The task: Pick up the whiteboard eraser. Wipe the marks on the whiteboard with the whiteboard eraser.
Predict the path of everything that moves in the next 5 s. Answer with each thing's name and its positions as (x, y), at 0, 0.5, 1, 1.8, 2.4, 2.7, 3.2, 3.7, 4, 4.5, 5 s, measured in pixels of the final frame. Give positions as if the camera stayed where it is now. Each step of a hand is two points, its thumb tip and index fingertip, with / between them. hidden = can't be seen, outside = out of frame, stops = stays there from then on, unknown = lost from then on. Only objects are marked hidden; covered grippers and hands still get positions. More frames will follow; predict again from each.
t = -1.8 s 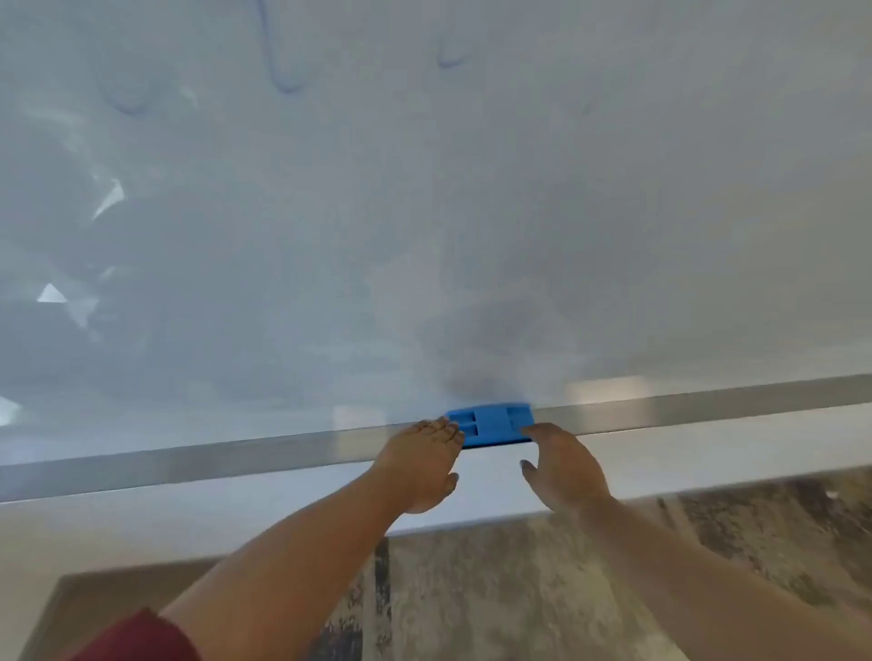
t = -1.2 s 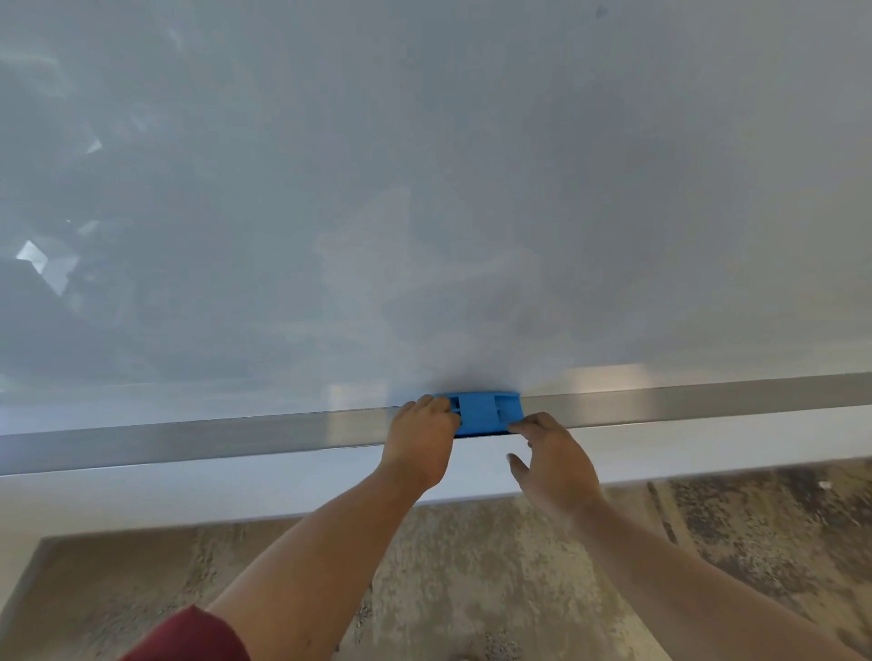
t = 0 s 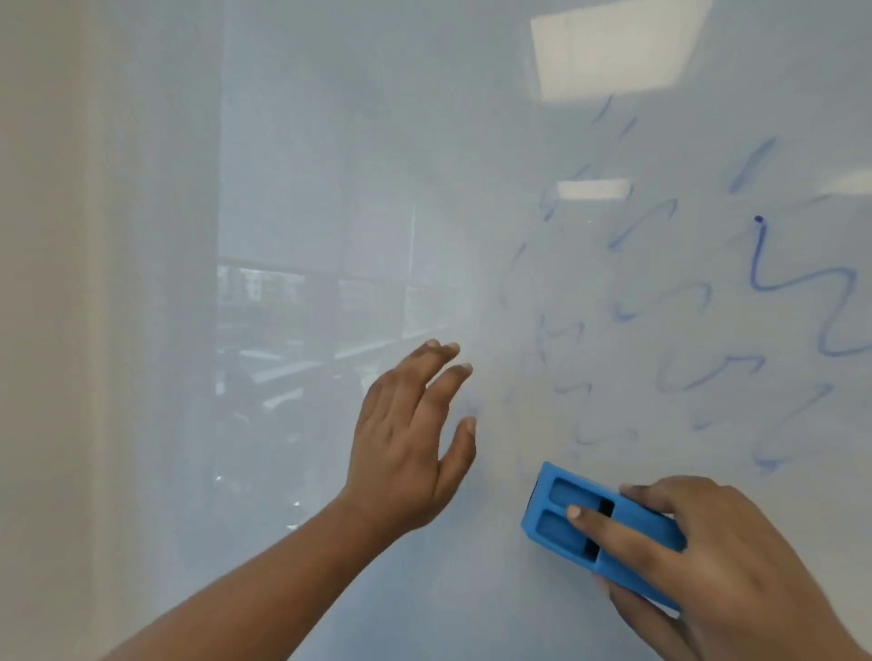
blue whiteboard eraser: (620, 541) (495, 480) (527, 273) (565, 325) (594, 148) outside (623, 257) (580, 490) (665, 355) (669, 598) (701, 504)
left hand: (466, 410)/(463, 364) (429, 320)/(447, 271) (416, 326)/(435, 274) (463, 282)/(458, 234) (488, 252)/(493, 198) (483, 253)/(491, 208) (487, 256)/(489, 200) (487, 255)/(484, 197) (484, 255)/(483, 196) (487, 253)/(485, 193) (626, 251)/(630, 194)
right hand: (613, 562)/(573, 490) (481, 468)/(474, 477) (509, 291)/(503, 252) (551, 350)/(536, 304) (576, 177)/(566, 131) outside (613, 288)/(587, 246) (541, 460)/(598, 474) (641, 370)/(640, 328) (671, 625)/(655, 618) (693, 514)/(673, 493)

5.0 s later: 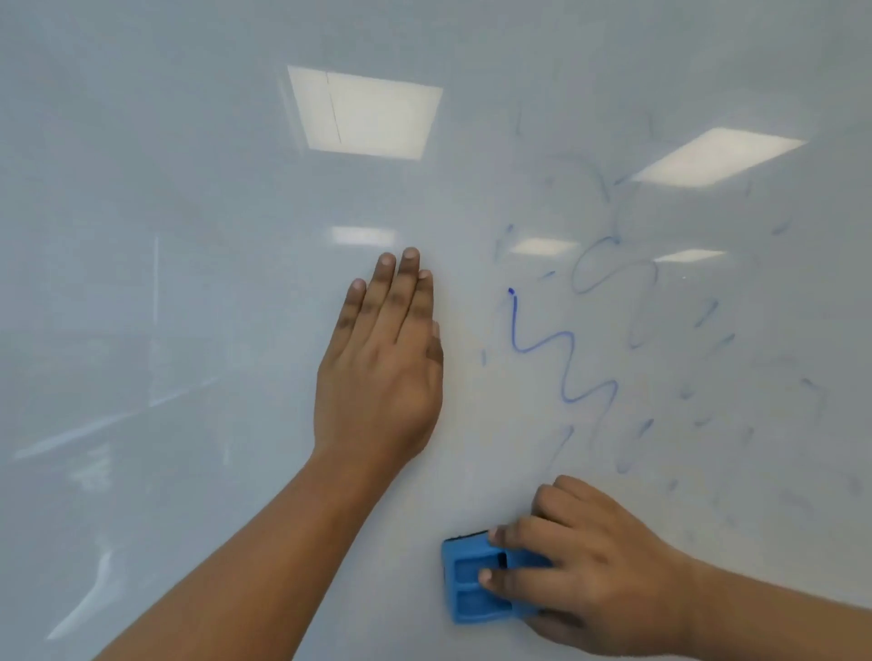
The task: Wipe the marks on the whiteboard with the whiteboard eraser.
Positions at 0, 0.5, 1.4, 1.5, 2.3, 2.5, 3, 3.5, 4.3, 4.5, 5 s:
blue whiteboard eraser: (511, 574) (533, 269) (552, 315) (580, 208) (454, 162) (523, 81) (587, 356) (651, 159) outside (609, 463) outside
left hand: (417, 324)/(413, 266) (410, 336)/(413, 272) (410, 337)/(411, 276) (409, 336)/(411, 275) (407, 343)/(412, 280) (406, 342)/(411, 278) (457, 326)/(452, 271) (507, 306)/(499, 253) (469, 439)/(468, 376) (467, 439)/(468, 376) (463, 446)/(468, 381)
right hand: (507, 589)/(488, 572) (519, 299)/(519, 257) (549, 347)/(521, 310) (567, 233)/(553, 192) (438, 182)/(431, 134) (501, 98)/(504, 48) (578, 390)/(553, 349) (629, 174)/(643, 133) outside (595, 481)/(600, 438) outside/(542, 655)

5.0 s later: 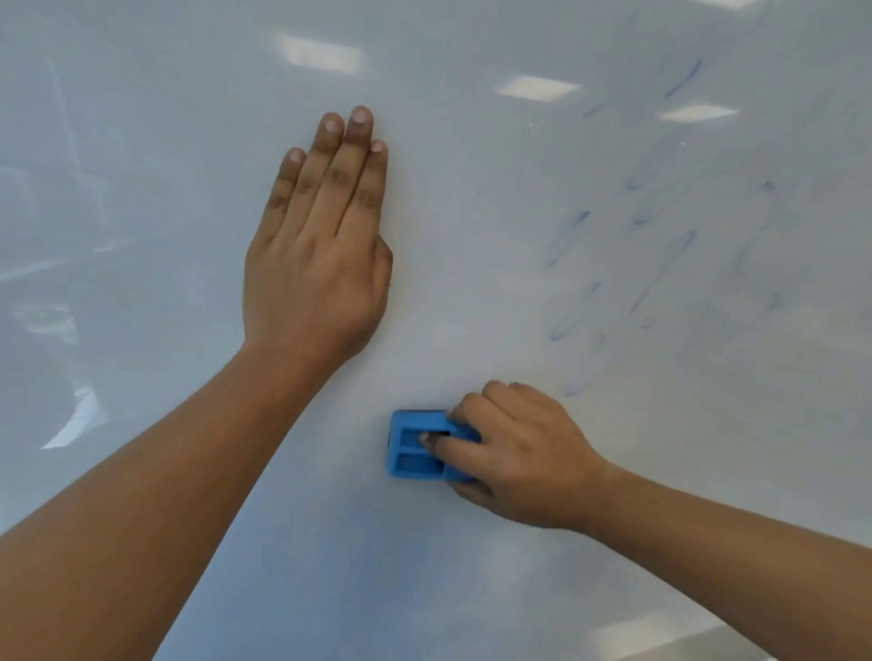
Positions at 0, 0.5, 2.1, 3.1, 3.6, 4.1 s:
blue whiteboard eraser: (444, 444) (513, 419) (804, 308) (702, 364) (711, 275) (721, 167)
left hand: (358, 217)/(362, 131) (361, 221)/(364, 138) (459, 232)/(475, 154) unknown
right hand: (450, 454)/(440, 429) (514, 419)/(511, 402) (777, 291)/(824, 285) (710, 358)/(698, 347) unknown

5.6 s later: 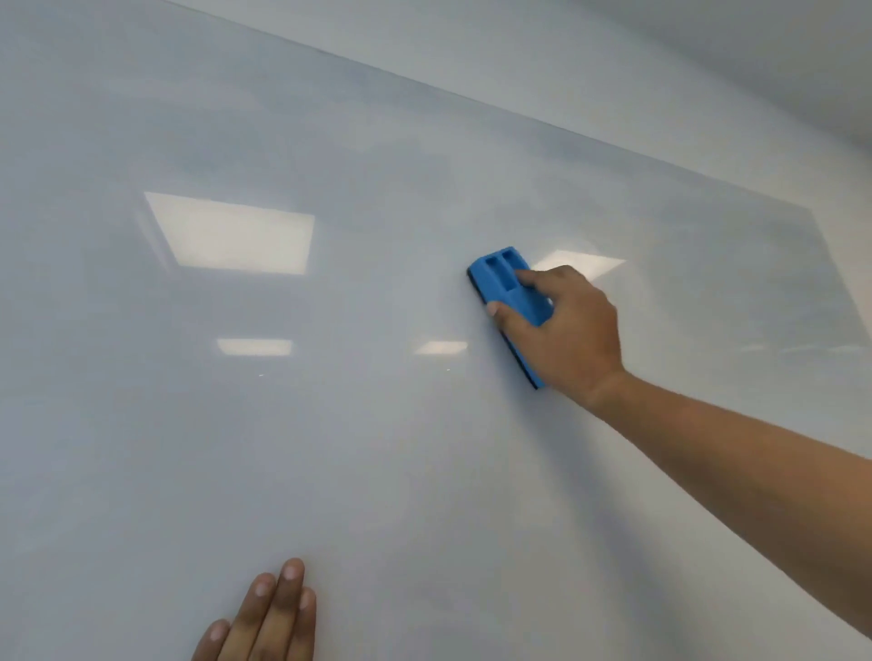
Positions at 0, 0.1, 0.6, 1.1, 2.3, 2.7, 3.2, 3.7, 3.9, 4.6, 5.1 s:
blue whiteboard eraser: (518, 305) (455, 361) (529, 468) (589, 397) (518, 380) outside (722, 533) (442, 241) (236, 348) (236, 374) (341, 425)
left hand: (304, 595)/(299, 568) (302, 599)/(297, 572) (304, 624)/(295, 570) (308, 627)/(295, 569) outside/(294, 578) outside/(292, 580) outside/(300, 582) outside/(27, 458) outside/(21, 469) outside/(23, 466) outside/(15, 456)
right hand: (495, 296)/(519, 266) (437, 378)/(438, 326) (511, 487)/(506, 434) (566, 405)/(585, 375) (487, 369)/(520, 344) outside (701, 512)/(740, 507) (409, 230)/(442, 204) (202, 378)/(221, 322) (193, 412)/(217, 357) unknown

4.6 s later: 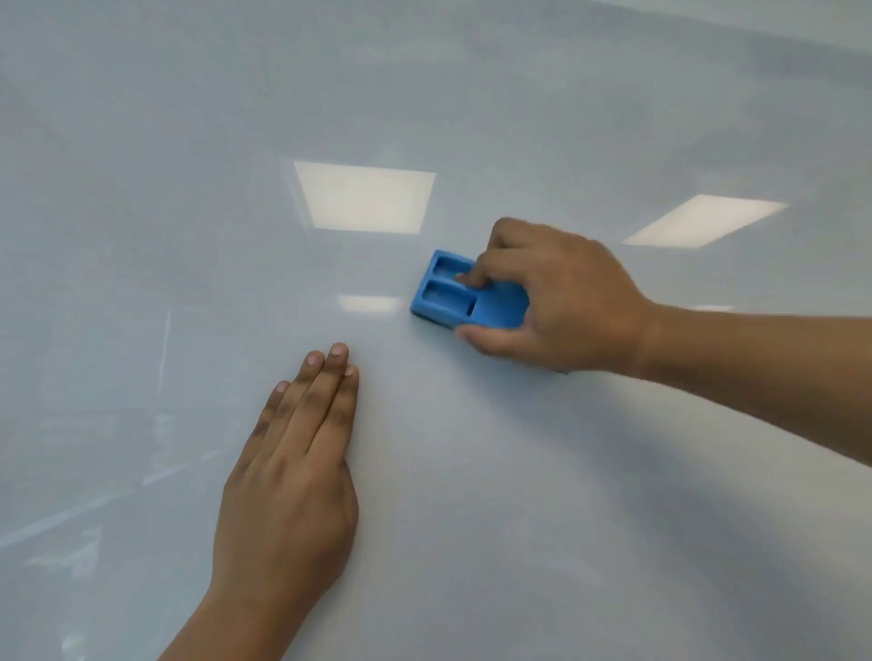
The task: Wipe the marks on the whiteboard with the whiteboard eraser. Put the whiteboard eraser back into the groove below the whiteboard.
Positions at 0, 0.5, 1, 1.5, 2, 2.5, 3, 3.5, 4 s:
blue whiteboard eraser: (484, 300) (568, 349) (651, 397) (458, 523) outside outside outside outside outside
left hand: (316, 445)/(343, 362) (326, 430)/(337, 355) (333, 432)/(340, 357) (328, 459)/(341, 379) outside unknown

